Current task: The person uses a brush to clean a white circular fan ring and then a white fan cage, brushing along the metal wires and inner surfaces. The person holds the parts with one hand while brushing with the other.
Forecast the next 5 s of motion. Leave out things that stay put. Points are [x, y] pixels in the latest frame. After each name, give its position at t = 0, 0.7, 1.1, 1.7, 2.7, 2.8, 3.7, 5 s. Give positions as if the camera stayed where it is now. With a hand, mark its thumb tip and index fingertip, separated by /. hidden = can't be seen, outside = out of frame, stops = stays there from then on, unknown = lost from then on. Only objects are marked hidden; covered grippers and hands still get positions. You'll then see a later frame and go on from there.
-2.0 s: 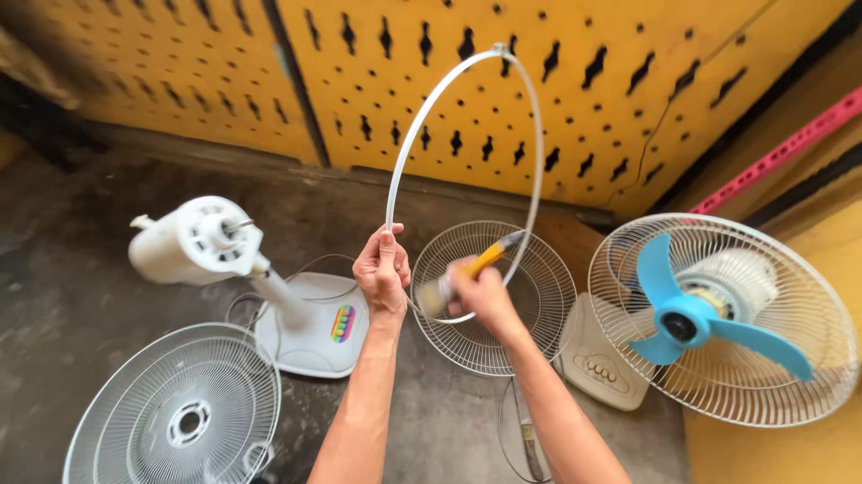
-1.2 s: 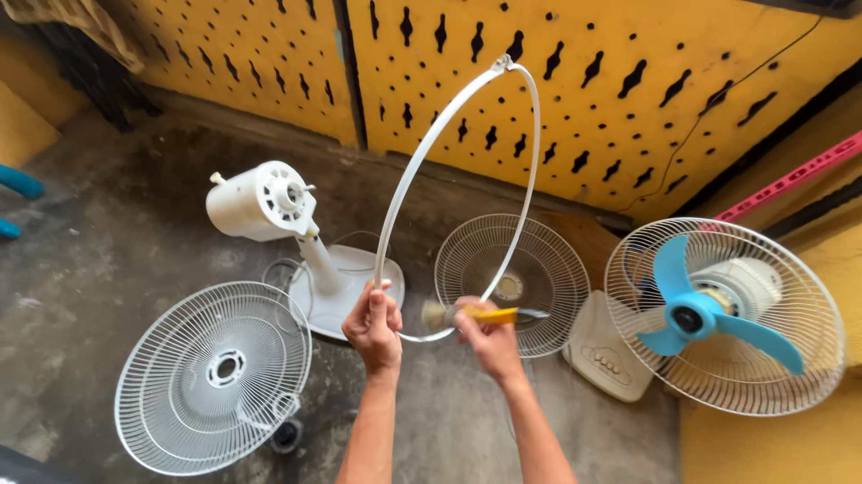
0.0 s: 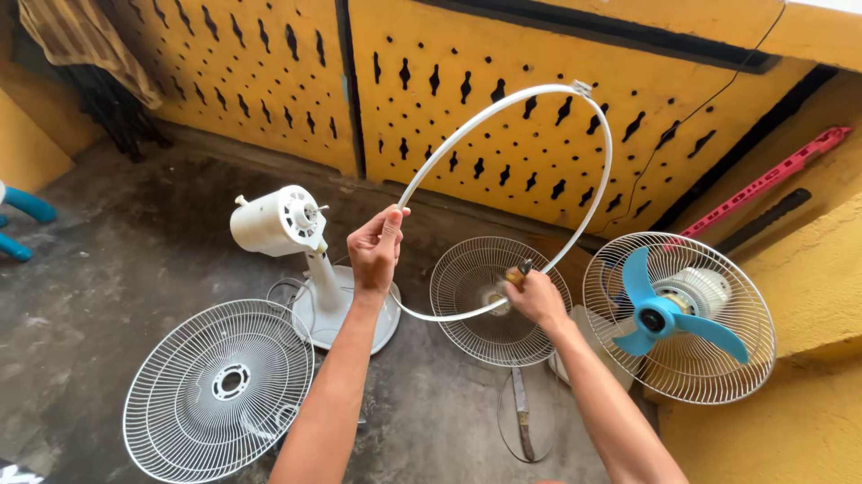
white circular fan ring: [498, 202] [469, 227] [477, 244] [449, 282] [445, 275] [439, 277] [424, 282] [439, 285]
yellow-handled paintbrush: [513, 278] [561, 240] [660, 184] [577, 195] [576, 163] [544, 164] [548, 170] [562, 172]
left hand: [395, 211]/[406, 208] [362, 233]/[378, 231] [359, 251]/[376, 249] [348, 306]/[365, 304] [463, 204]/[455, 204] [456, 201]/[449, 203] [443, 197]/[444, 202] [386, 222]/[390, 240]
right hand: [500, 286]/[503, 280] [563, 246]/[550, 227] [636, 167]/[643, 153] [593, 179]/[576, 188] [565, 147]/[540, 155] [540, 151]/[526, 156] [535, 174]/[525, 173] [546, 176]/[536, 189]

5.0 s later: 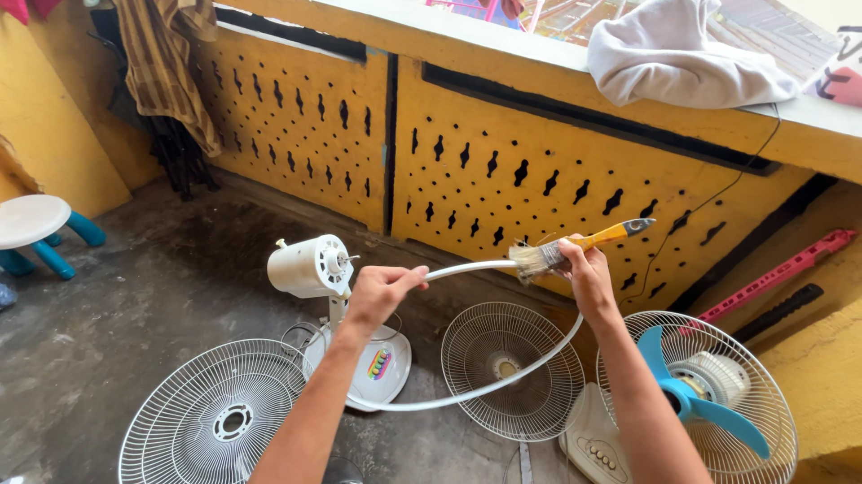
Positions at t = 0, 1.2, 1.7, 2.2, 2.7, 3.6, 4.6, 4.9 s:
white circular fan ring: [461, 336] [484, 327] [471, 370] [480, 373] [473, 362] [458, 338] [475, 344] [477, 353]
yellow-handled paintbrush: [582, 245] [543, 245] [593, 268] [579, 275] [586, 281] [613, 261] [619, 269] [564, 258]
left hand: [420, 272]/[421, 289] [470, 291]/[466, 308] [447, 293]/[438, 318] [445, 299]/[437, 325] [432, 302]/[426, 328] [445, 286]/[439, 301] [427, 274]/[422, 295] [488, 275]/[475, 290]
right hand: [567, 246]/[557, 257] [527, 257]/[527, 268] [573, 273]/[570, 289] [570, 277]/[564, 291] [571, 286]/[568, 304] [589, 268]/[585, 280] [597, 267]/[592, 284] [549, 264]/[548, 272]

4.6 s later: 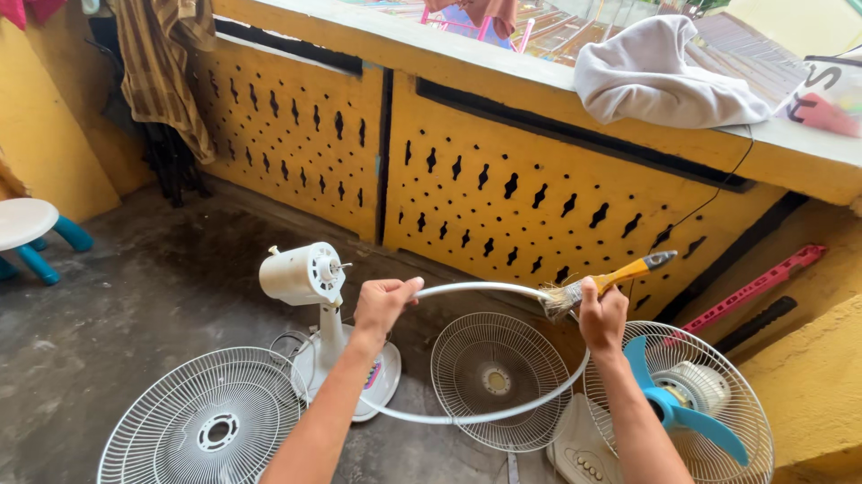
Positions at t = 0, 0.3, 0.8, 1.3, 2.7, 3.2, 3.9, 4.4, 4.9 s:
white circular fan ring: [467, 352] [470, 361] [464, 328] [449, 322] [541, 403] [519, 414] [513, 397] [485, 400] [470, 353]
yellow-handled paintbrush: [607, 280] [555, 268] [608, 271] [626, 275] [622, 312] [611, 340] [643, 357] [620, 340] [623, 308]
left hand: [421, 282]/[416, 303] [481, 284]/[468, 299] [447, 256]/[432, 281] [455, 254]/[438, 267] [462, 342]/[484, 350] [453, 382]/[480, 390] [416, 420]/[442, 419] [409, 414]/[435, 418] [332, 325]/[355, 333]
right hand: [586, 277]/[582, 294] [540, 274]/[539, 282] [599, 267]/[588, 280] [607, 272]/[600, 282] [602, 307]/[607, 313] [601, 318]/[607, 324] [648, 351]/[638, 347] [616, 319]/[611, 325] [620, 296]/[610, 298]

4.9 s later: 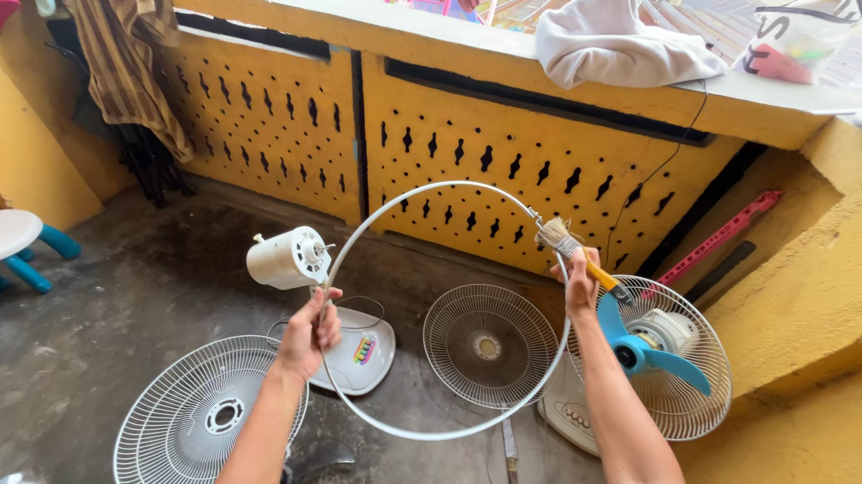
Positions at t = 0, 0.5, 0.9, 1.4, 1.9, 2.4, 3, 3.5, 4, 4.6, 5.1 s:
white circular fan ring: [447, 309] [487, 270] [492, 320] [470, 301] [513, 335] [480, 308] [493, 342] [524, 355] [442, 264] [469, 238] [449, 248]
yellow-handled paintbrush: [585, 261] [582, 237] [578, 233] [555, 242] [550, 257] [543, 245] [553, 249] [593, 244] [550, 282] [470, 341] [494, 329]
left hand: [319, 292]/[341, 298] [470, 245]/[461, 210] [491, 267]/[490, 240] [465, 239]/[476, 227] [438, 220]/[456, 217] [447, 229]/[453, 221] [405, 225]/[410, 228] [388, 255]/[401, 256] [335, 230]/[342, 221] [341, 231]/[347, 216] [341, 225]/[347, 210]
right hand: [581, 250]/[574, 253] [561, 225]/[563, 228] [557, 215]/[561, 223] [538, 228]/[548, 228] [527, 235]/[525, 240] [531, 231]/[533, 238] [537, 233]/[541, 239] [581, 228]/[590, 242] [538, 290]/[549, 287] [453, 346]/[462, 352] [485, 333]/[493, 339]

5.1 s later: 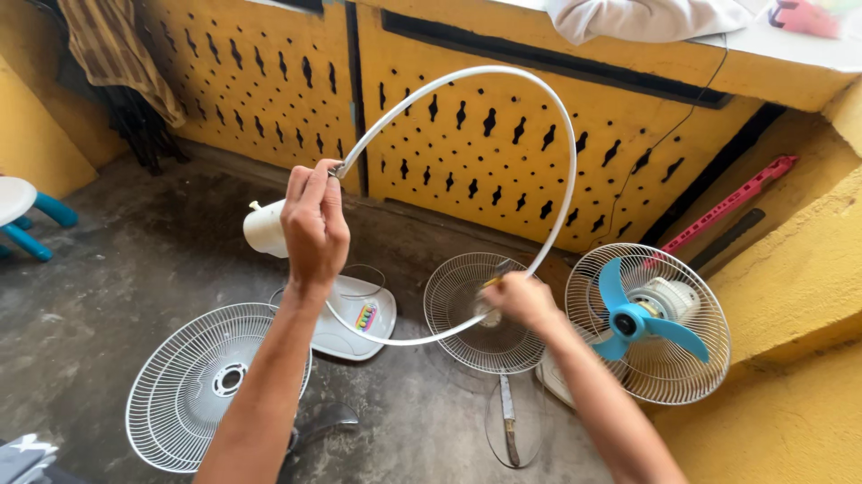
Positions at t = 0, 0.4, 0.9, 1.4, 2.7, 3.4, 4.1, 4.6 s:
white circular fan ring: [447, 206] [457, 204] [462, 164] [441, 223] [424, 254] [413, 228] [389, 179] [225, 331]
yellow-handled paintbrush: [494, 290] [570, 192] [451, 263] [545, 241] [539, 255] [561, 280] [511, 211] [321, 284]
left hand: [332, 182]/[338, 167] [342, 167]/[351, 157] [377, 106]/[387, 100] [357, 104]/[366, 97] [363, 140]/[367, 137] [313, 208]/[324, 211] [266, 222]/[270, 216] [123, 431]/[112, 428]
right hand: [485, 294]/[492, 300] [581, 187]/[573, 177] [434, 269]/[445, 277] [551, 249]/[554, 248] [537, 272]/[540, 263] [557, 271]/[549, 278] [509, 204]/[501, 207] [306, 286]/[305, 288]

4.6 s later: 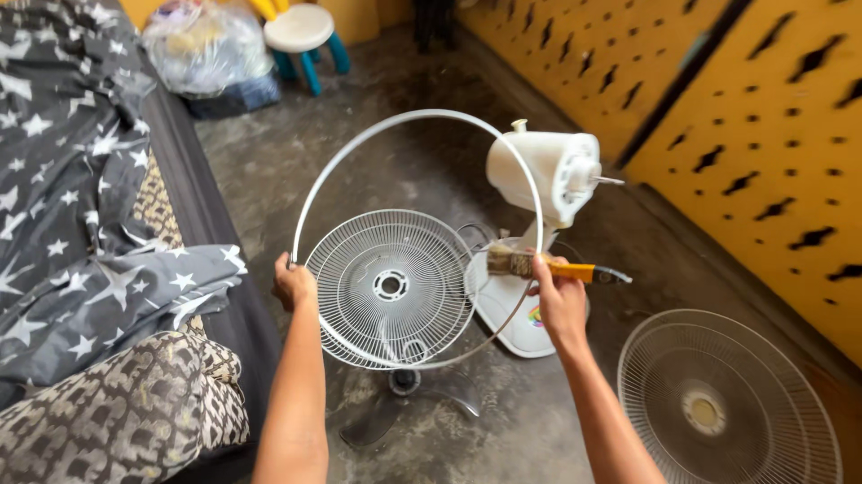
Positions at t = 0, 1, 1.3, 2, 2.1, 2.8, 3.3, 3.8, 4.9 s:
white circular fan ring: [418, 239] [396, 272] stops
yellow-handled paintbrush: [558, 269] [525, 308] [588, 358] [565, 403] [597, 380] [579, 335] [605, 266] [609, 257] [658, 286]
left hand: [291, 265]/[287, 255] [310, 271]/[300, 267] [392, 251]/[388, 239] [509, 317]/[514, 302] [515, 321]/[521, 307] [469, 308]/[473, 295] [470, 296]/[474, 287] [473, 295]/[478, 286] [499, 294]/[506, 287]
right hand: [540, 259]/[533, 257] [518, 310]/[515, 315] [570, 350]/[571, 349] [563, 395]/[568, 391] [587, 385]/[585, 370] [577, 332]/[576, 329] [592, 277]/[590, 268] [598, 253]/[603, 253] [649, 282]/[649, 284]

